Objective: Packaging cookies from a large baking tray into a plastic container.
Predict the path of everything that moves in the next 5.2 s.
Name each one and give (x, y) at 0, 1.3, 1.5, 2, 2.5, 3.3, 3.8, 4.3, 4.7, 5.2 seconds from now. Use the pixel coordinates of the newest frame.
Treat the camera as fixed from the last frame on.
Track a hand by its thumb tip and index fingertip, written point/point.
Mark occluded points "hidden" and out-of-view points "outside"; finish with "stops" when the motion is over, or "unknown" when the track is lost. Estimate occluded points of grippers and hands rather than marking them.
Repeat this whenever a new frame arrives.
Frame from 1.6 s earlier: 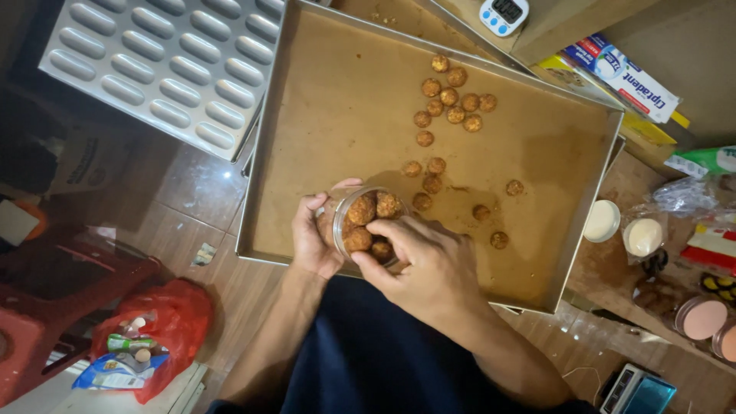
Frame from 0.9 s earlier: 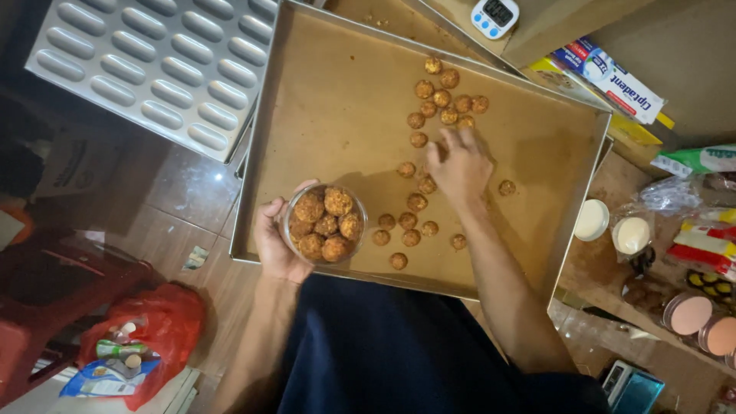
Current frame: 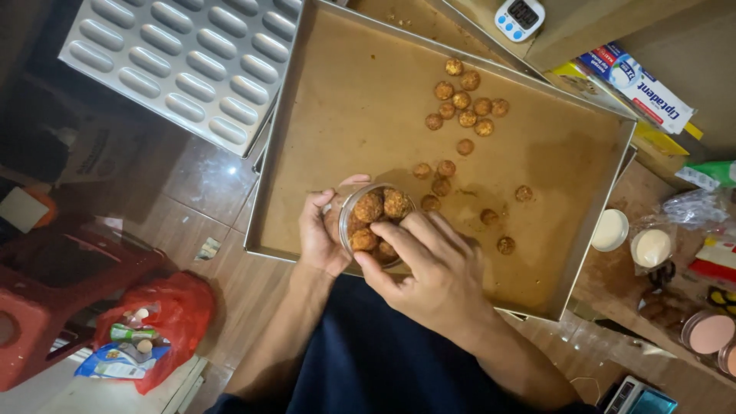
clear plastic cookie jar: (373, 223) (377, 222) (381, 224) (392, 231) (390, 231) (393, 232) (395, 230) (410, 221) (413, 224) (433, 191)
round brown cookie: (388, 247) (386, 251) (391, 254) (396, 262) (394, 264) (403, 263) (405, 262) (416, 253) (419, 257) (441, 225)
round golden crumbly cookie: (396, 205) (398, 201) (404, 203) (413, 212) (412, 216) (422, 217) (424, 216) (433, 199) (436, 203) (464, 163)
left hand: (328, 189)/(366, 178) (332, 190)/(373, 179) (337, 189)/(380, 181) (342, 192)/(382, 183) (343, 192)/(383, 183) (348, 193)/(390, 184) (349, 189)/(392, 182) (361, 181)/(413, 176) (361, 184)/(416, 177) (364, 161)/(423, 155)
right hand: (362, 252)/(377, 223) (421, 232)/(418, 207) (424, 221)/(422, 190) (394, 231)/(406, 200) (392, 233)/(400, 208) (430, 228)/(430, 204) (441, 224)/(434, 197) (472, 219)/(466, 209) (455, 239)/(464, 208) (509, 238)/(522, 190)

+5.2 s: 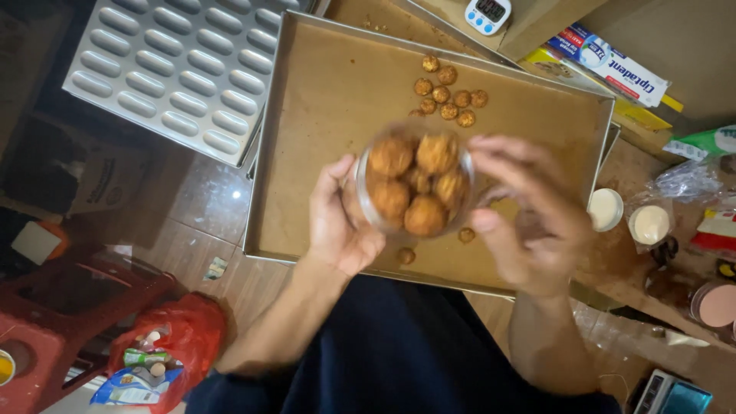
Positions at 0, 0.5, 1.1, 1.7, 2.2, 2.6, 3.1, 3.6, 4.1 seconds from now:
clear plastic cookie jar: (412, 182) (519, 59) (528, 66) (507, 103) (396, 120) (233, 196) (201, 200) (323, 215) (373, 231)
round brown cookie: (424, 215) (575, 13) (550, 76) (564, 166) (494, 177) (483, 179) (478, 177) (471, 175) (455, 170)
round brown cookie: (411, 170) (411, 170) (411, 170) (411, 170) (411, 170) (411, 170) (419, 168) (425, 174) (380, 266)
round golden crumbly cookie: (437, 153) (481, 129) hidden (580, 33) (439, 73) (247, 162) (204, 165) (339, 186) (394, 205)
left hand: (346, 158)/(400, 149) (391, 34)/(510, 26) (405, 44)/(526, 41) (411, 72)/(513, 67) (311, 101)/(403, 75) (206, 206)/(293, 170) (188, 212)/(251, 176) (263, 186)/(310, 170) (316, 193)/(366, 183)
right hand: (474, 207)/(481, 162) outside outside (618, 194)/(618, 105) unknown

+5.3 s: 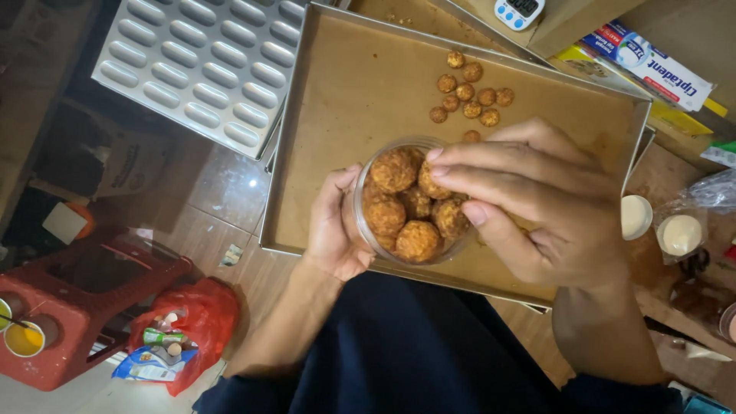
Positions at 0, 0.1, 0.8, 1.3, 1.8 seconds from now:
clear plastic cookie jar: (412, 202) (413, 200) (425, 197) stops
round golden crumbly cookie: (436, 178) (439, 177) (454, 177) (467, 164) (520, 160)
right hand: (461, 195)/(447, 173) (473, 188)/(460, 170) (479, 196)/(456, 167) (495, 197)/(481, 153) (531, 187)/(520, 134)

